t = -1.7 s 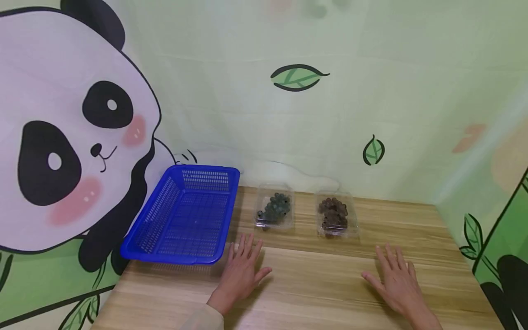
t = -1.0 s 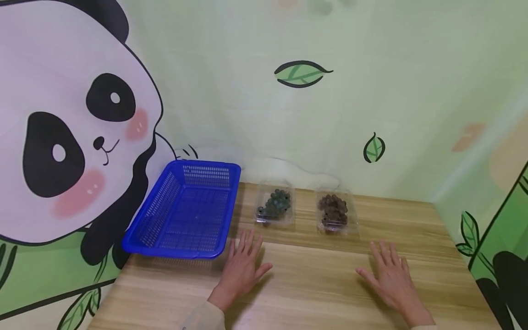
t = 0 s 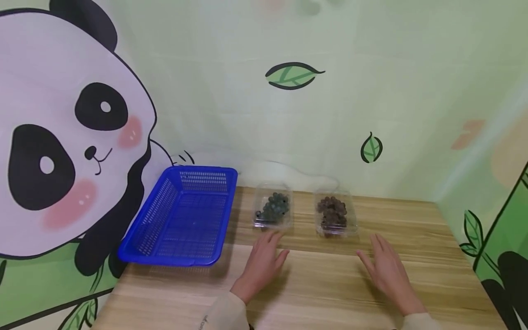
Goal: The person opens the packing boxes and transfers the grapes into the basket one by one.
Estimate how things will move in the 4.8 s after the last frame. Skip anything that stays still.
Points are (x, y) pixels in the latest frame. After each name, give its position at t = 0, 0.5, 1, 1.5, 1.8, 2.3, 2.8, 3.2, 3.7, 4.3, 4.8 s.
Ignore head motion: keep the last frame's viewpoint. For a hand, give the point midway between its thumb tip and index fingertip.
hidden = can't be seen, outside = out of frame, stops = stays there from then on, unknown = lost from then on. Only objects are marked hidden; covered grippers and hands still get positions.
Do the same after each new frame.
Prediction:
clear plastic box of purple grapes: (335, 214) (335, 214) (335, 214) (335, 214) (335, 214) (334, 215) (335, 216) (335, 216) (336, 219) (337, 226) (338, 232)
left hand: (281, 235) (292, 227) (297, 221) (306, 219) (309, 220) (308, 219) (310, 220) (310, 220) (310, 224) (312, 234) (313, 241)
right hand: (354, 236) (352, 227) (352, 222) (349, 218) (349, 218) (347, 219) (345, 218) (344, 222) (345, 229) (346, 238) (348, 245)

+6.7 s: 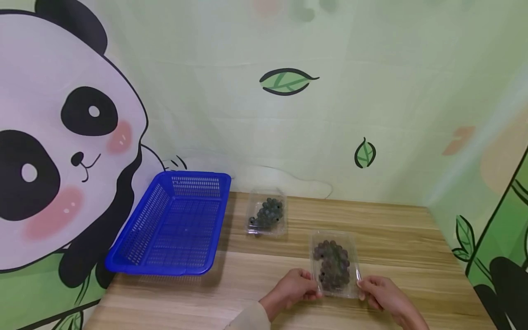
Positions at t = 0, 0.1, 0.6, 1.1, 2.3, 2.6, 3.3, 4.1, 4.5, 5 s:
clear plastic box of purple grapes: (335, 264) (335, 265) (335, 270) (335, 272) (334, 272) (333, 274) (331, 276) stops
left hand: (309, 274) (309, 276) (309, 282) (309, 284) (312, 289) (315, 294) (311, 295) (286, 251) (292, 247) (292, 251)

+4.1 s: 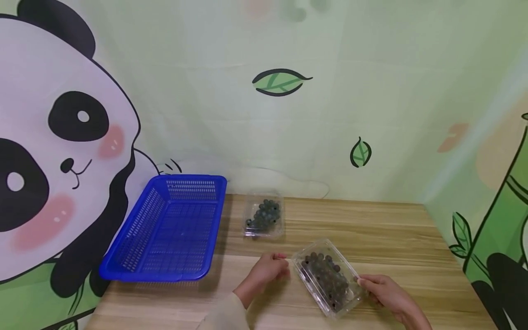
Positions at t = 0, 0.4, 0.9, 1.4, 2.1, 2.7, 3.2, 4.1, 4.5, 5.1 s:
left hand: (283, 253) (290, 249) (290, 253) (288, 261) (285, 270) (284, 275) (284, 278) (287, 282) stops
right hand: (347, 270) (347, 271) (346, 270) (345, 272) (343, 265) (340, 260) (338, 256) (333, 248) (332, 243) (332, 244)

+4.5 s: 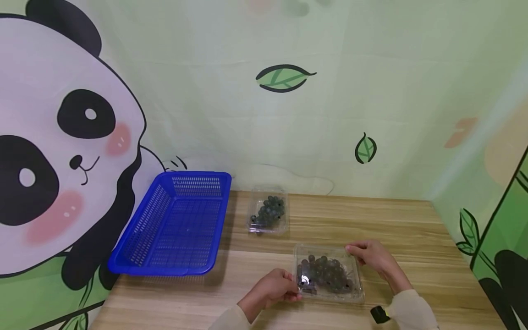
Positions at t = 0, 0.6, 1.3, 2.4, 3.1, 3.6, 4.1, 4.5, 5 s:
right hand: (337, 240) (337, 240) (340, 240) (333, 243) (317, 250) (308, 258) (297, 265) (294, 268) (292, 271)

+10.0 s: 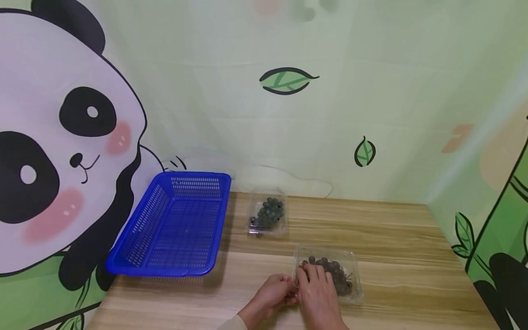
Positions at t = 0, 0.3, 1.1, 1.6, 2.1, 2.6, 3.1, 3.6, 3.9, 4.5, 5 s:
right hand: (293, 273) (294, 271) (313, 269) (325, 270) (332, 270) (333, 271) (335, 272) (335, 272) (334, 271) (339, 270) (343, 263)

